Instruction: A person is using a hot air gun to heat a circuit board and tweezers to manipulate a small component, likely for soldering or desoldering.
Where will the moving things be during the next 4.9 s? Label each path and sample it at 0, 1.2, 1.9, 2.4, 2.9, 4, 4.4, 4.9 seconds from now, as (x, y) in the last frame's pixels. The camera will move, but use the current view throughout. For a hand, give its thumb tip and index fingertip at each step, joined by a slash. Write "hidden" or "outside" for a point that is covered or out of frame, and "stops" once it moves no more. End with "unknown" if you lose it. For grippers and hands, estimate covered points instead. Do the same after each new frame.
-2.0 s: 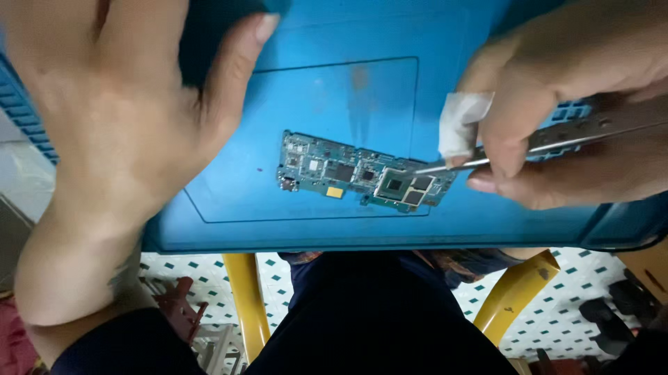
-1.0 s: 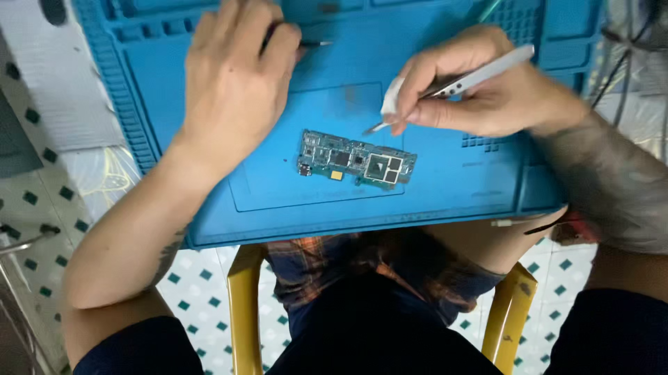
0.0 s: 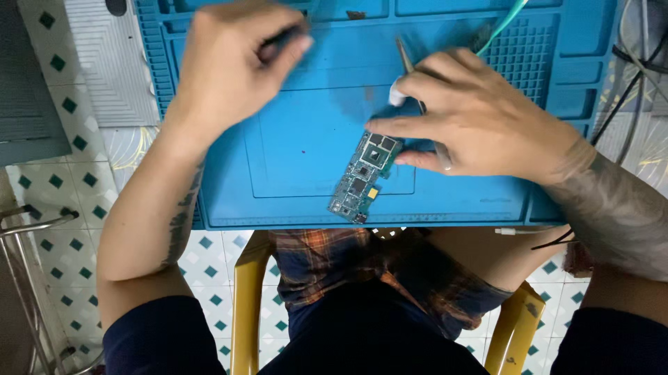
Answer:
green circuit board: (364, 174) (364, 151) (368, 124) (388, 114) stops
silver perforated tweezers: (423, 106) (426, 94) (436, 76) (455, 61) stops
black tweezers: (274, 42) (288, 37) (298, 47) (308, 54) (310, 67) (310, 63) (308, 59) (311, 65)
left hand: (309, 36)/(301, 36) (316, 37)/(300, 38) (316, 44)/(316, 40) (334, 60)/(328, 46) (337, 69)/(335, 59) (333, 62)/(328, 61) (329, 56)/(324, 60) (336, 63)/(333, 61)
right hand: (401, 165)/(375, 127) (395, 165)/(402, 110) (399, 155)/(426, 104) (414, 155)/(442, 90) stops

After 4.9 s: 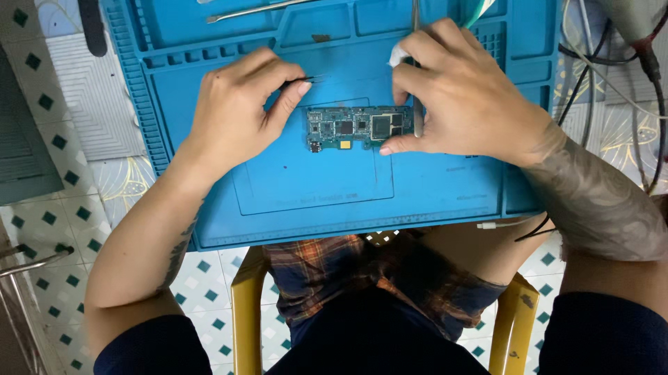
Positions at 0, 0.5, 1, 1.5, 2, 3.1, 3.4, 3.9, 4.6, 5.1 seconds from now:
silver perforated tweezers: (417, 69) (417, 69) (459, 108) (413, 104) (419, 102) (426, 128) stops
black tweezers: (282, 86) (283, 88) (288, 96) (294, 105) (293, 106) hidden hidden hidden hidden (312, 91)
left hand: (305, 83)/(303, 81) (306, 85)/(302, 86) (317, 98)/(319, 98) (325, 112)/(323, 117) (327, 113)/(325, 115) (321, 110)/(326, 114) (328, 117)/(328, 125) (330, 128)/(331, 133) (307, 101)/(336, 92) (288, 99)/(326, 83)
right hand: (392, 161)/(408, 95) (391, 161)/(409, 95) (423, 86)/(392, 59) (376, 109)/(379, 91) (382, 98)/(383, 80) (373, 128)/(392, 129) stops

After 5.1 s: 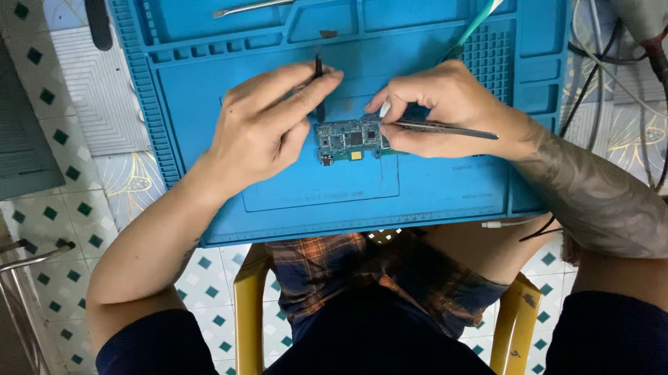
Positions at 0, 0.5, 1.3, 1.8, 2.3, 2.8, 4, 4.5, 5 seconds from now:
green circuit board: (368, 134) (366, 136) (365, 136) (365, 136) (366, 136) (366, 137) (375, 155) stops
silver perforated tweezers: (430, 126) (427, 126) (422, 135) (421, 137) (423, 138) (425, 137) (437, 131) stops
black tweezers: (319, 87) (310, 115) (303, 126) (302, 125) (302, 128) (298, 131) (320, 143) stops
left hand: (294, 96)/(333, 80) (339, 128)/(331, 127) (340, 145)/(331, 135) (340, 143)/(329, 137) (338, 147)/(327, 139) (335, 147)/(319, 138) (353, 156)/(337, 150) stops
right hand: (382, 130)/(396, 131) (375, 132)/(373, 112) (379, 145)/(386, 138) (377, 149)/(384, 142) (377, 145)/(388, 145) (375, 144)/(386, 141) (382, 148)/(401, 146) (379, 153)/(399, 145) (381, 144)/(405, 146)

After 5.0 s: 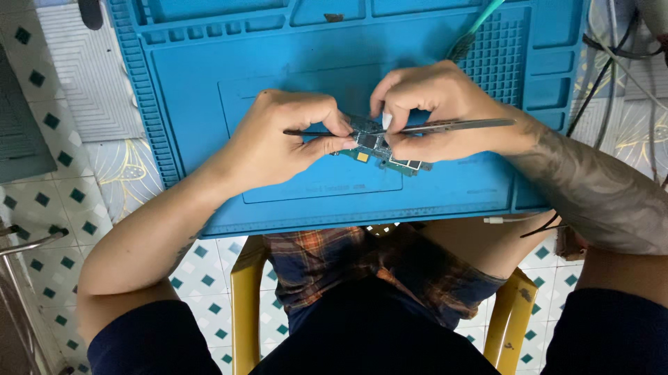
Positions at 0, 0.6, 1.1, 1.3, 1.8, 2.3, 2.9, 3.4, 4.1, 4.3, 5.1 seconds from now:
silver perforated tweezers: (440, 126) (441, 127) (461, 107) (458, 110) (459, 108) (462, 104) (469, 169) (472, 174) (480, 187) (481, 92) (453, 126)
black tweezers: (322, 133) (321, 135) (330, 139) (329, 140) (336, 150) (335, 150) (335, 150) (337, 144) (337, 151) (334, 148) (328, 152)
left hand: (355, 150)/(339, 140) (354, 149)/(341, 139) (363, 150)/(351, 145) (362, 150)/(351, 145) (369, 159)/(362, 153) (367, 158)/(364, 154) (366, 160)/(360, 156) (367, 159)/(353, 154) (365, 159)/(357, 156) (368, 159)/(355, 155) (365, 160)/(352, 156)
right hand: (386, 136)/(411, 139) (385, 142)/(405, 136) (402, 137)/(414, 133) (401, 139)/(414, 132) (404, 144)/(418, 136) (403, 140)/(425, 130) (433, 187)/(418, 155) unknown

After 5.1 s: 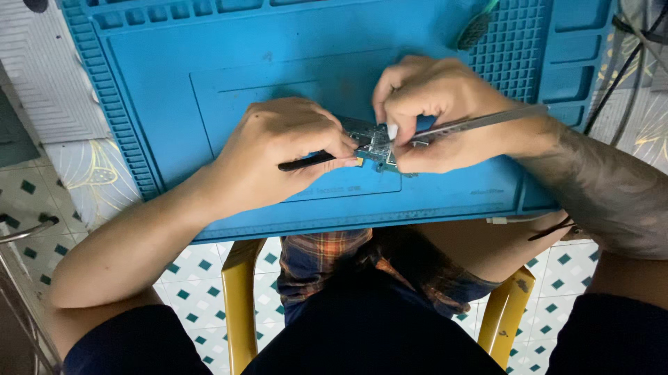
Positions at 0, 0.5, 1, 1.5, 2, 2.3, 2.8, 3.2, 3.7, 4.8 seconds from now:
silver perforated tweezers: (459, 126) (457, 124) (452, 126) (462, 110) (467, 107) (468, 109) (465, 111) stops
right hand: (386, 155)/(414, 143) (390, 150)/(418, 141) (392, 145)/(421, 139) (393, 140)/(425, 130) (400, 138)/(432, 124) (399, 136)/(431, 125) (397, 142)/(428, 128) stops

